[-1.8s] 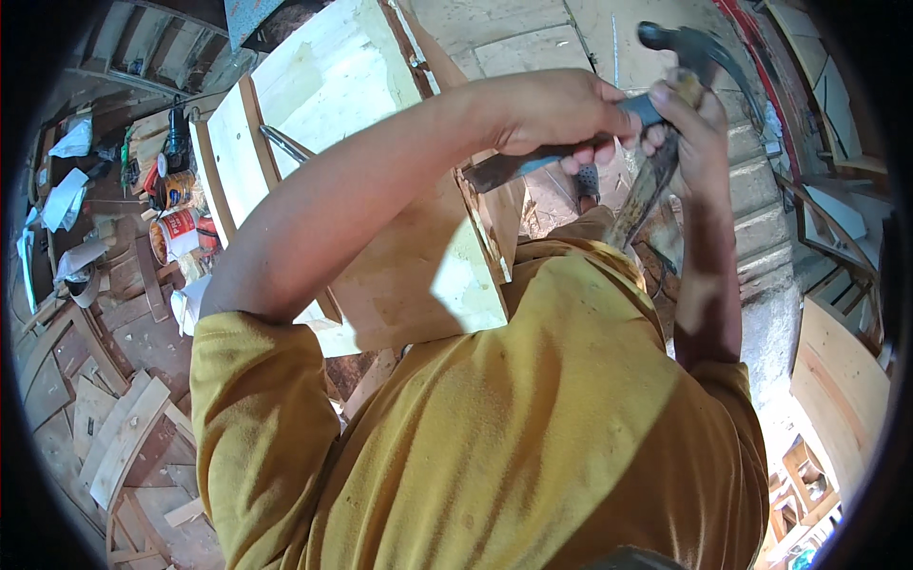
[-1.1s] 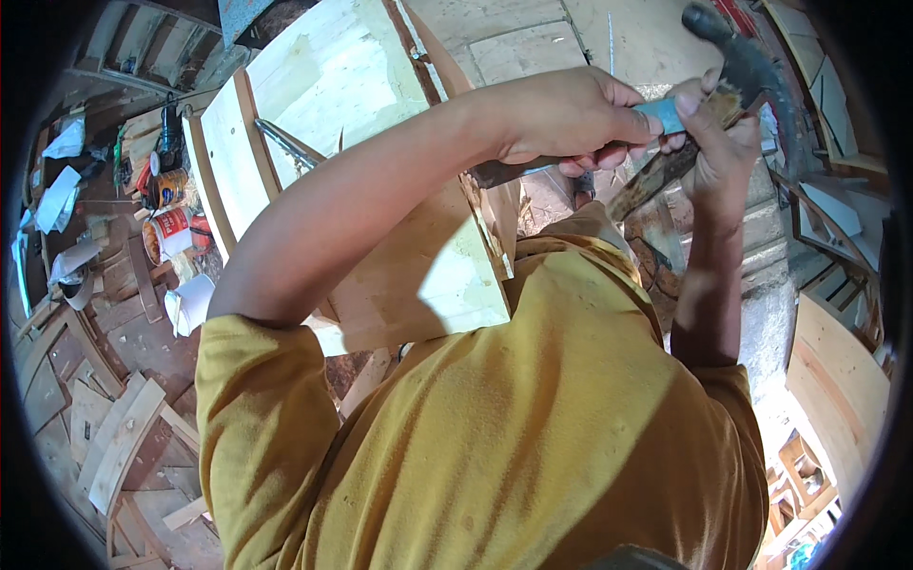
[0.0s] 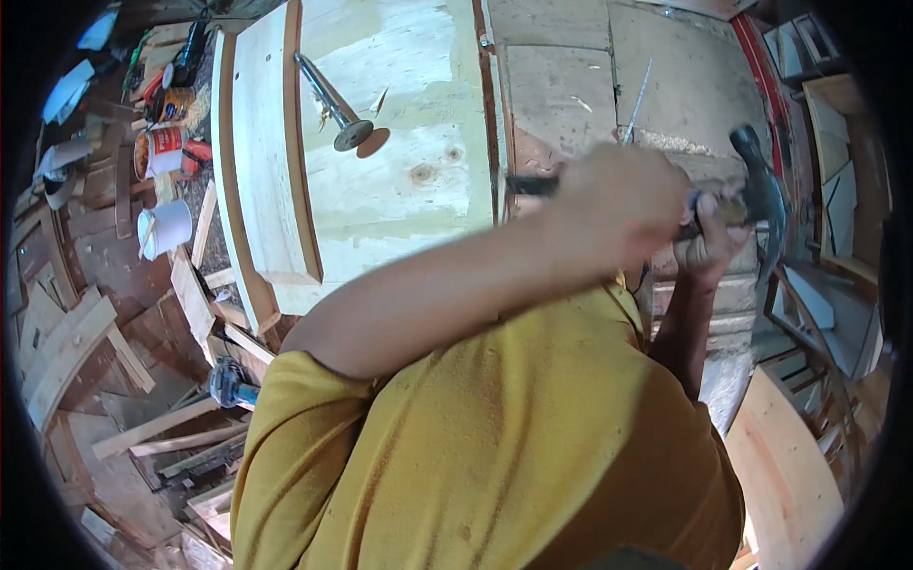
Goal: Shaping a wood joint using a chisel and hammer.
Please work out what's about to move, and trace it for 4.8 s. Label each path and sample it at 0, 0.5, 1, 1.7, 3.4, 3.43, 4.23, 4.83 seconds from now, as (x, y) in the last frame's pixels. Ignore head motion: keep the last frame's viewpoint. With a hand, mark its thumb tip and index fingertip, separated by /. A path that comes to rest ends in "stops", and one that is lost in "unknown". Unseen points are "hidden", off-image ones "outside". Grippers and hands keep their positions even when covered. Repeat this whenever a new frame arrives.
claw hammer with wooden handle: (725, 214) (756, 217) (764, 172) (752, 105) outside outside outside outside
flat steel chisel blade: (613, 192) (711, 237) (698, 151) (671, 113) (562, 250) (577, 193) (558, 28) (622, 48)
left hand: (666, 218)/(641, 208) (670, 304)/(673, 261) (503, 323)/(500, 271) (484, 283)/(441, 268) (575, 216)/(488, 251) (580, 163)/(493, 199) (555, 0)/(491, 7) (616, 3)/(596, 13)
right hand: (713, 192)/(726, 184) (744, 214)/(752, 187) (774, 137)/(778, 121) (751, 69)/(750, 49) outside outside outside outside

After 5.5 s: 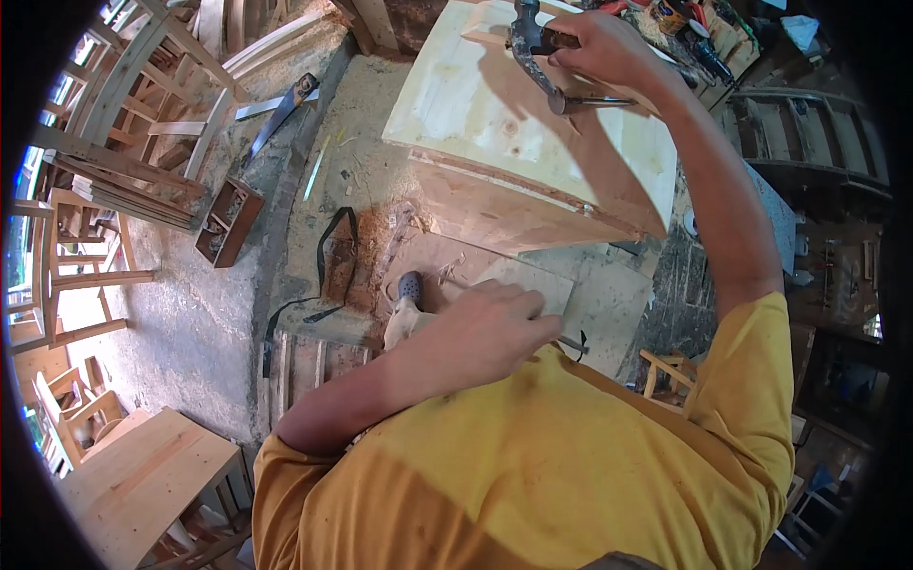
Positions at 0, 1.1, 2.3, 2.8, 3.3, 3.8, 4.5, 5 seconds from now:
flat steel chisel blade: (514, 313) (598, 308) (597, 304) (598, 297) (600, 287) (658, 308) (661, 319) (604, 346)
left hand: (538, 351)/(552, 328) (693, 195)/(690, 186) (678, 188)/(657, 169) (677, 184)/(657, 167) (676, 184)/(657, 168) (672, 185)/(652, 166) (677, 182)/(659, 168) (479, 172)/(495, 141)
right hand: (557, 53)/(561, 41) (616, 264)/(605, 261) (615, 264)/(605, 265) (618, 246)/(608, 259) (614, 234)/(601, 246) (682, 269)/(666, 272) (668, 270)/(653, 276) (613, 335)/(598, 329)

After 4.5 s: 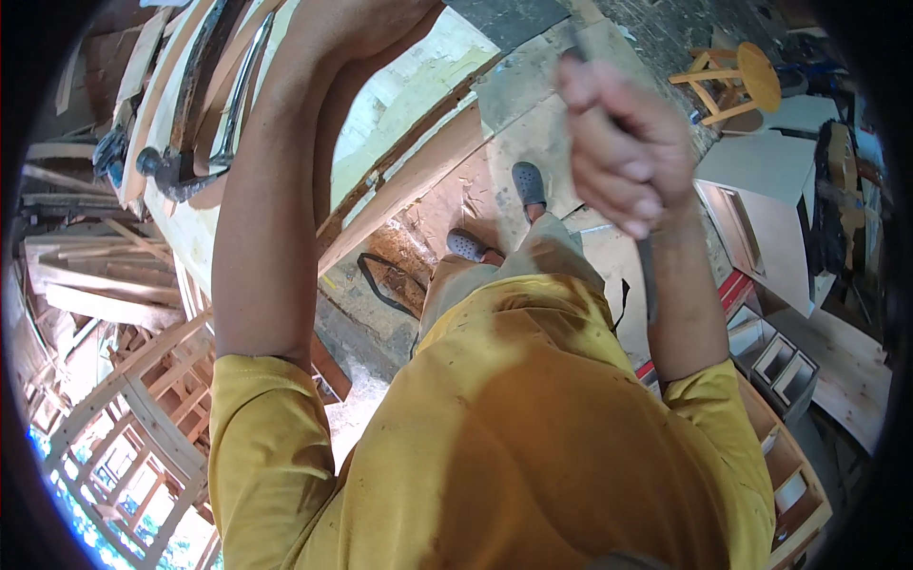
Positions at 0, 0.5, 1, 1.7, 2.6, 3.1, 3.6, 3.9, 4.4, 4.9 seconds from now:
flat steel chisel blade: (621, 171) (594, 247) (472, 245) (285, 229) (273, 215) (268, 232) (235, 278) (234, 274) (242, 285) (496, 86)
left hand: outside (301, 277)/(267, 255) (287, 291)/(255, 276) (309, 254)/(275, 224) (290, 272)/(247, 240) (297, 248)/(258, 228) (298, 263)/(254, 231) (298, 260)/(254, 232) (289, 267)/(254, 232) (271, 294)/(258, 278)
right hand: (553, 95)/(545, 126) (591, 226)/(571, 232) (463, 252)/(464, 246) (293, 231)/(279, 220) (283, 227)/(269, 201) (276, 243)/(263, 218) (239, 291)/(222, 268) (234, 286)/(217, 265) (249, 291)/(235, 274) (485, 104)/(486, 89)

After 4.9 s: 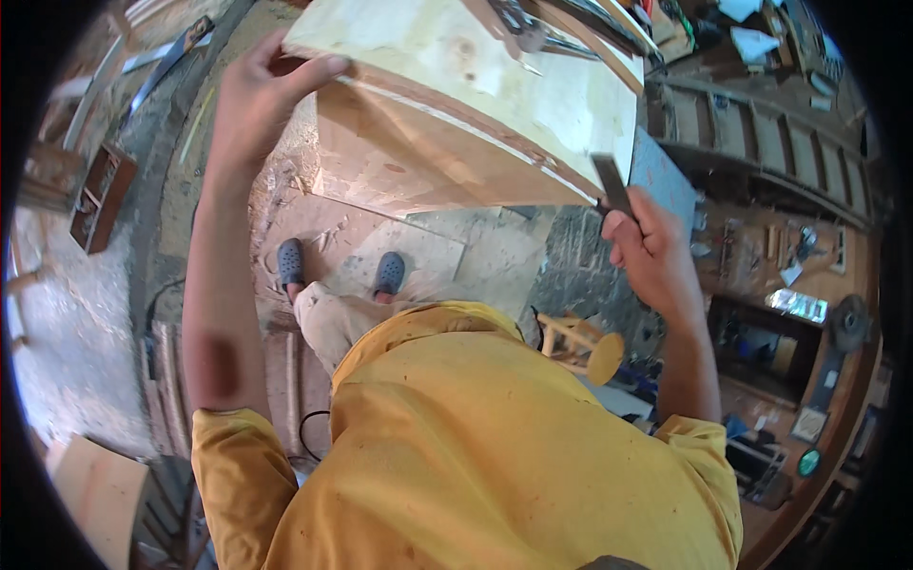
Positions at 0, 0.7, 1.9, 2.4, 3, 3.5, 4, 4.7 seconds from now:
flat steel chisel blade: (623, 214) (629, 235) (620, 117) (591, 183) (594, 182) (598, 181) (589, 177) (582, 182)
left hand: (341, 65)/(326, 46) (528, 174)/(520, 161) (508, 170)/(504, 168) (348, 48)/(321, 18) (374, 3)/(308, 0) (377, 2)/outside (369, 3)/(311, 3) (374, 3)/(320, 6)
right hand: (613, 212)/(613, 208) (613, 233)/(613, 230) (615, 131)/(619, 120) (603, 200)/(603, 189) (604, 188)/(603, 181) (588, 188)/(598, 184) (580, 183)/(590, 179) (580, 195)/(586, 188)

